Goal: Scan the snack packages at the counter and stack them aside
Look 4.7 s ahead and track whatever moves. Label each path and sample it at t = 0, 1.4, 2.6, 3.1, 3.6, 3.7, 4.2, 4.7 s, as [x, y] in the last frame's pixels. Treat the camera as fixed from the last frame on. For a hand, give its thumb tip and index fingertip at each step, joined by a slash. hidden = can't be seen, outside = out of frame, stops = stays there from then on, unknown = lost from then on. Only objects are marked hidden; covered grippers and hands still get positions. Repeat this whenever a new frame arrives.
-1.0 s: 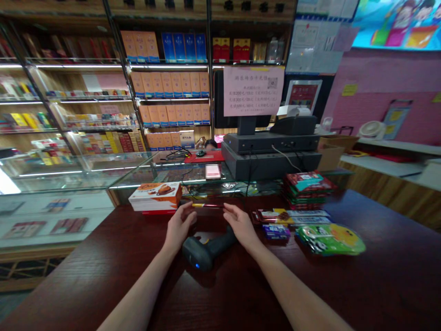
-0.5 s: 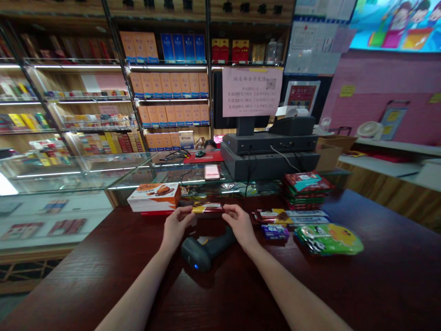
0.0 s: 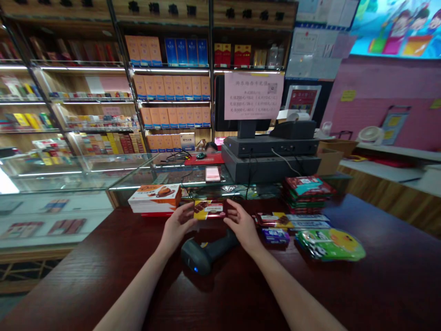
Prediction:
red and yellow chocolate bar: [209, 210] [173, 225] [152, 234] [150, 231] [150, 230] stops
left hand: [197, 220]/[193, 204] [158, 242]/[162, 219] [134, 244]/[143, 222] [134, 238]/[141, 221] [133, 236]/[138, 223] [133, 236]/[137, 223] [130, 234]/[138, 227] [156, 229]/[163, 225]
right hand: [225, 219]/[226, 201] [188, 226]/[185, 210] [168, 243]/[157, 232] [165, 237]/[158, 230] [164, 236]/[158, 227] [167, 234]/[160, 227] [189, 230]/[180, 224] [218, 224]/[208, 218]

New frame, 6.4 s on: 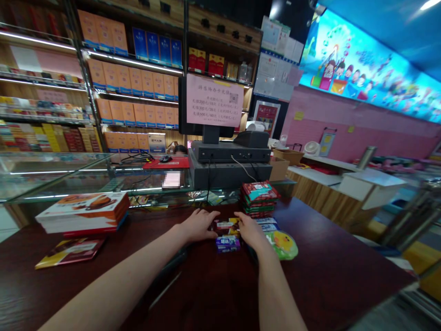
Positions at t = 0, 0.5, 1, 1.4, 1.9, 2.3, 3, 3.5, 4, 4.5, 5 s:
red and yellow chocolate bar: [227, 225] [220, 223] [198, 213] [172, 218] [154, 218] [154, 218] [156, 220] [157, 220] [159, 219] [153, 225] [157, 222]
left hand: [217, 237]/[220, 215] [208, 236]/[211, 210] [183, 224]/[187, 203] [149, 234]/[153, 209] [129, 236]/[134, 211] [134, 235]/[132, 210] [134, 236]/[134, 211] [135, 237]/[133, 211] [134, 236]/[136, 212] [126, 228]/[135, 222] [136, 237]/[131, 207]
right hand: [241, 223]/[234, 214] [235, 222]/[228, 213] [216, 220]/[210, 204] [192, 230]/[186, 209] [175, 228]/[172, 205] [177, 226]/[169, 207] [181, 227]/[172, 207] [181, 227]/[175, 206] [177, 227]/[180, 206] [174, 225]/[169, 220] [173, 223]/[175, 222]

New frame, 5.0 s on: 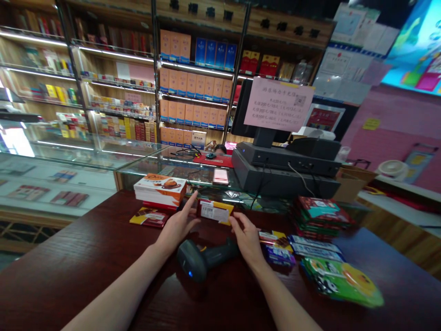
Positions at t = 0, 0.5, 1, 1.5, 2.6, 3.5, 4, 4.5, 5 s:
red and yellow chocolate bar: [215, 211] [212, 215] [212, 215] [205, 207] [197, 200] [197, 200] [196, 199] [197, 199] [200, 202]
black handheld barcode scanner: [203, 258] [203, 258] [203, 258] [203, 258] [202, 254] [216, 226] [216, 227] [204, 258] [207, 263]
left hand: [197, 220]/[196, 193] [198, 224]/[202, 199] [198, 223]/[204, 201] [193, 214]/[198, 195] [185, 209]/[186, 190] [185, 209]/[186, 191] [184, 208]/[185, 191] [185, 208]/[185, 191] [187, 210]/[188, 193]
right hand: [231, 217]/[229, 217] [227, 219]/[225, 219] [226, 219]/[225, 219] [230, 218]/[230, 206] [212, 266]/[201, 238] [223, 239]/[222, 210] [223, 241]/[221, 210] [217, 274]/[203, 233] [217, 256]/[206, 236]

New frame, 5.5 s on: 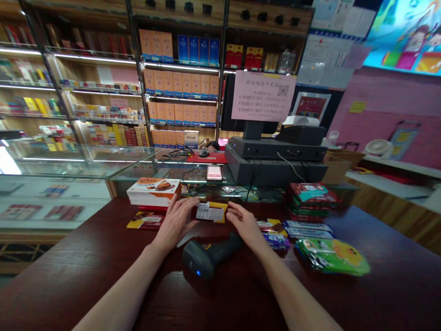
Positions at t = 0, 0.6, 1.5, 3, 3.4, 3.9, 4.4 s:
red and yellow chocolate bar: [209, 212] [213, 214] [210, 209] [205, 210] [178, 211] [150, 220] [149, 219]
left hand: [196, 219]/[199, 202] [197, 218]/[198, 196] [192, 211]/[197, 203] [187, 218]/[192, 195] [161, 222]/[165, 201] [133, 231]/[136, 210] [131, 228]/[131, 210]
right hand: [227, 213]/[226, 202] [227, 214]/[224, 210] [226, 215]/[223, 211] [222, 221]/[216, 205] [193, 221]/[189, 206] [158, 228]/[155, 225] unknown

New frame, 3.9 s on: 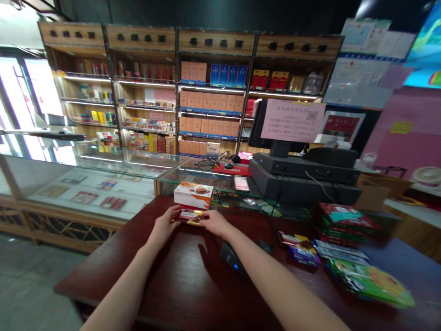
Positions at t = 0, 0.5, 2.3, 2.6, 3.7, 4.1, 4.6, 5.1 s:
red and yellow chocolate bar: [295, 240] [295, 240] [295, 240] [295, 240] [295, 240] [297, 239] [297, 239] [295, 225]
left hand: [179, 223]/[181, 207] [175, 221]/[176, 206] [180, 216]/[182, 208] [196, 219]/[198, 213] [271, 233]/[277, 221] [280, 243]/[285, 227] [281, 245]/[284, 225] [277, 229]/[282, 211]

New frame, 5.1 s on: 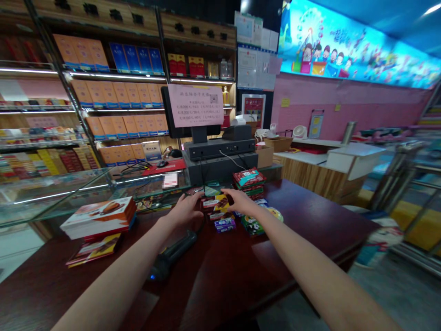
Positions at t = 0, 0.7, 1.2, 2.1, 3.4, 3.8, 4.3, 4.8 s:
red and yellow chocolate bar: [215, 202] [170, 208] [159, 221] [158, 221] [157, 221] [157, 222] [155, 223] [154, 226]
left hand: [201, 214]/[204, 195] [154, 221]/[157, 199] [142, 237]/[142, 215] [144, 236]/[145, 218] [140, 229]/[140, 217] [141, 236]/[136, 211] [143, 237]/[141, 215] [140, 239]/[142, 216]
right hand: [229, 211]/[220, 190] [188, 214]/[180, 192] [179, 223]/[168, 207] [180, 223]/[169, 209] [171, 223]/[172, 226] [170, 222]/[172, 225] [171, 221]/[171, 219] [173, 223]/[173, 216]

